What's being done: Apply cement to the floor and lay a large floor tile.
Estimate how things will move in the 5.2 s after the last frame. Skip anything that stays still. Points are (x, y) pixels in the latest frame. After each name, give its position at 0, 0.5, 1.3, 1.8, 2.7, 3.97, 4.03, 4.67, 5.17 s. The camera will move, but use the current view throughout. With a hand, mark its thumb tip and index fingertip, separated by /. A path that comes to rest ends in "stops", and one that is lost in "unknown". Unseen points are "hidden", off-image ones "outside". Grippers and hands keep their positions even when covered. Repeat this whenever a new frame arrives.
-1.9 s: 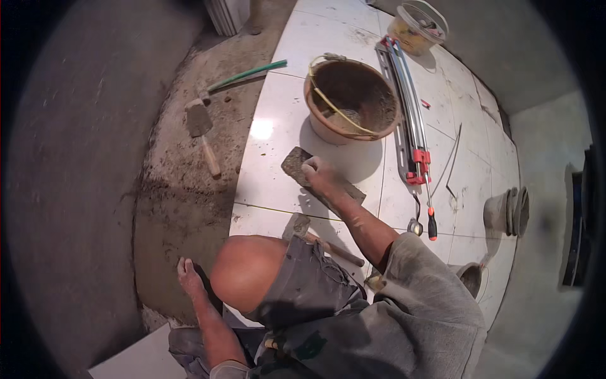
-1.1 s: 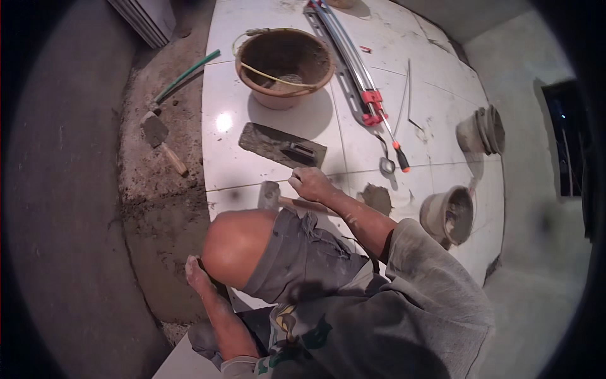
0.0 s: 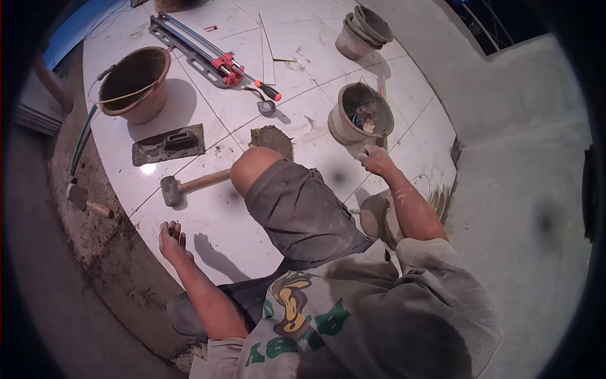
bucket of dry cement: (381, 217) (381, 217) (405, 194) (424, 172) (207, 237) (209, 240) (209, 242) (205, 261) (210, 256)
left hand: (161, 224)/(165, 222) (197, 182)/(200, 182) (203, 173)/(209, 175) (206, 175)/(213, 174) (156, 219)/(161, 214) (174, 243)/(169, 240) (178, 252)/(170, 251) (188, 286)/(182, 295) (200, 291)/(188, 292)
right hand: (361, 155)/(366, 158) (421, 186)/(417, 190) (449, 155)/(446, 158) (507, 121)/(502, 123) (248, 145)/(261, 158) (361, 116)/(366, 118) (355, 122)/(360, 124) (353, 120)/(352, 119) (355, 126)/(354, 124)

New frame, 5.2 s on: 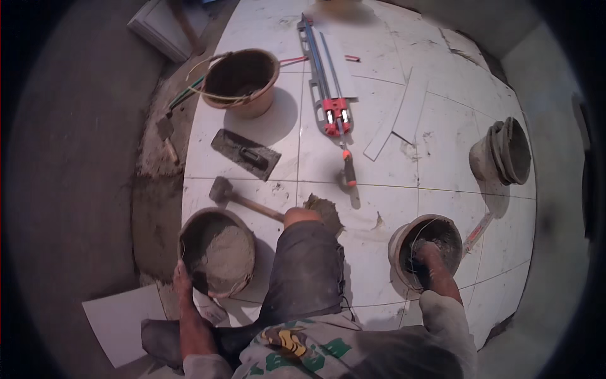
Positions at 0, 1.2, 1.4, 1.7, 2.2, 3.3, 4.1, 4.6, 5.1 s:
bucket of dry cement: (217, 252) (224, 245) (223, 245) (225, 246) (227, 247) (188, 273) (194, 268) (205, 264) (206, 269)
wooden-handled trowel: (168, 135) (168, 135) (168, 135) (168, 135) (168, 135) (168, 131) (165, 154) (214, 230) (236, 255)
left hand: (184, 266)/(178, 259) (182, 255)/(183, 261) (181, 255)/(181, 260) (184, 258)/(187, 266) (203, 262)/(201, 265) (183, 289)/(183, 286) (179, 266)/(181, 264) (179, 259)/(181, 257) (180, 267)/(181, 265)
right hand: (418, 255)/(421, 252) (428, 202)/(432, 203) (429, 213)/(433, 215) (395, 195)/(401, 196) (280, 183)/(289, 179) (182, 154)/(182, 150) (180, 183)/(186, 175) (239, 223)/(241, 213) (258, 252)/(261, 242)

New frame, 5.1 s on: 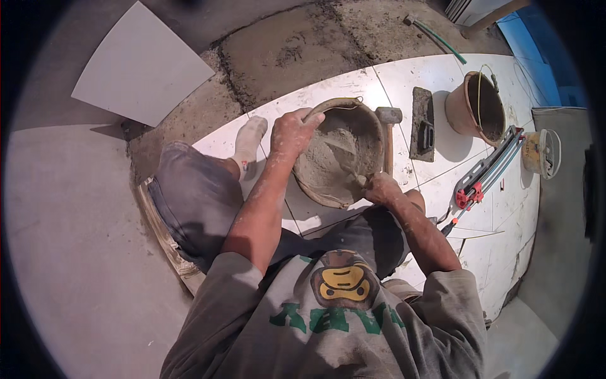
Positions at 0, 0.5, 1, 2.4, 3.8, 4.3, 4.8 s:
bucket of dry cement: (338, 153) (335, 154) (333, 153) (307, 158) stops
wooden-handled trowel: (348, 169) (343, 188) (349, 186) (303, 50) (317, 19) (306, 34) (298, 61)
left hand: (323, 118)/(313, 114) (315, 122)/(304, 118) (310, 123)/(298, 119) (263, 144)/(255, 148) (261, 149)/(251, 153) stops
right hand: (365, 190)/(372, 187) (354, 196)/(358, 188) (360, 196)/(365, 186) (318, 78)/(323, 81) (316, 30)/(317, 33) (319, 46)/(323, 50) (319, 78)/(322, 80)

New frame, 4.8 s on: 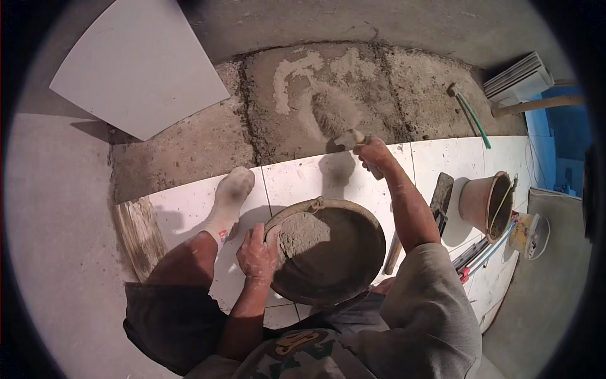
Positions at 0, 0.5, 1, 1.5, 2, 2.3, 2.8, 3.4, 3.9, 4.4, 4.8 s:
bucket of dry cement: (325, 251) (323, 251) (323, 251) (325, 249) (329, 247) (353, 256) (344, 250) (329, 243) (326, 246) (316, 247) (324, 245)
wooden-handled trowel: (337, 117) (378, 121) (337, 104) (341, 125) (383, 219) (364, 261) (352, 271) (347, 244) (319, 114) (281, 75) (350, 70)
left hand: (276, 231)/(263, 227) (276, 229)/(260, 226) (275, 228)/(261, 225) (278, 225)/(263, 223) (289, 215)/(275, 213) (330, 225)/(313, 212) (314, 218)/(302, 212) (288, 207)/(276, 205) (286, 216)/(273, 211) (285, 219)/(275, 218) (284, 219)/(274, 217)
right hand: (356, 148)/(358, 150) (388, 154)/(389, 158) (358, 132)/(364, 134) (364, 144)/(369, 146) (421, 259)/(423, 249) (379, 269)/(380, 263) (365, 283)/(371, 277) (383, 289)/(383, 284) (346, 152)/(350, 156) (301, 105)/(305, 106) (349, 99)/(349, 102)

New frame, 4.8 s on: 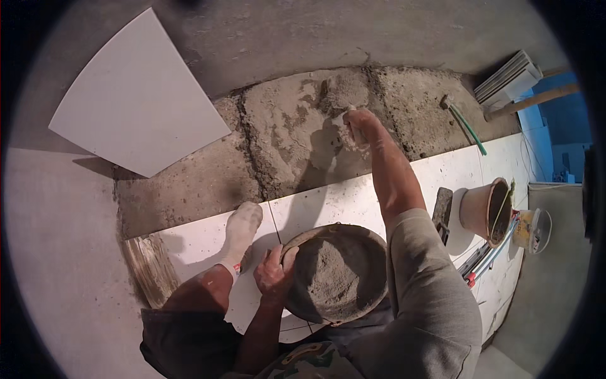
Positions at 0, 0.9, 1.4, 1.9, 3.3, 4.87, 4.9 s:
bucket of dry cement: (334, 273) (335, 272) (337, 271) (370, 276) (343, 270) stops
wooden-handled trowel: (346, 98) (395, 140) (405, 147) (371, 279) (390, 107) (364, 269) (364, 267)
left hand: (295, 251)/(286, 250) (293, 246)/(278, 243) (297, 243)/(284, 240) (349, 244)/(334, 239) (295, 242)/(286, 234) (301, 239)/(293, 231) (299, 239)/(292, 232)
right hand: (346, 127)/(347, 129) (402, 177)/(402, 167) (412, 197)/(415, 195) (384, 285)/(386, 279) (395, 135)/(398, 135) (403, 299)/(406, 292) (405, 298)/(407, 292)

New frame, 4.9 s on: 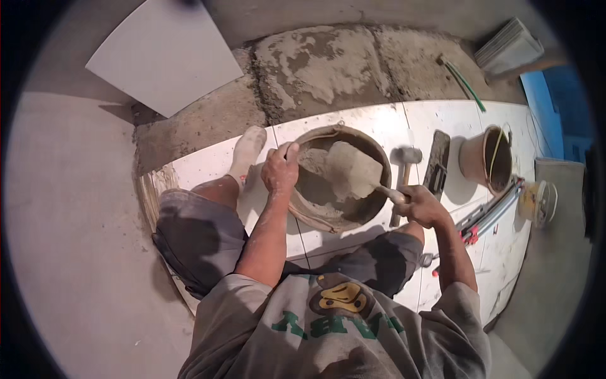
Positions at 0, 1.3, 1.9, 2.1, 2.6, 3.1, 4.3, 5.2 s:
wooden-handled trowel: (355, 173) (312, 101) (324, 61) (343, 71) (329, 61) (333, 82) (382, 93) (347, 134)
right hand: (398, 208)/(400, 205) (340, 106)/(342, 99) (348, 83)/(352, 82) (366, 90)/(367, 86) (353, 84)/(356, 77) (357, 99)/(357, 93) (403, 95)/(413, 93) (374, 142)/(385, 149)

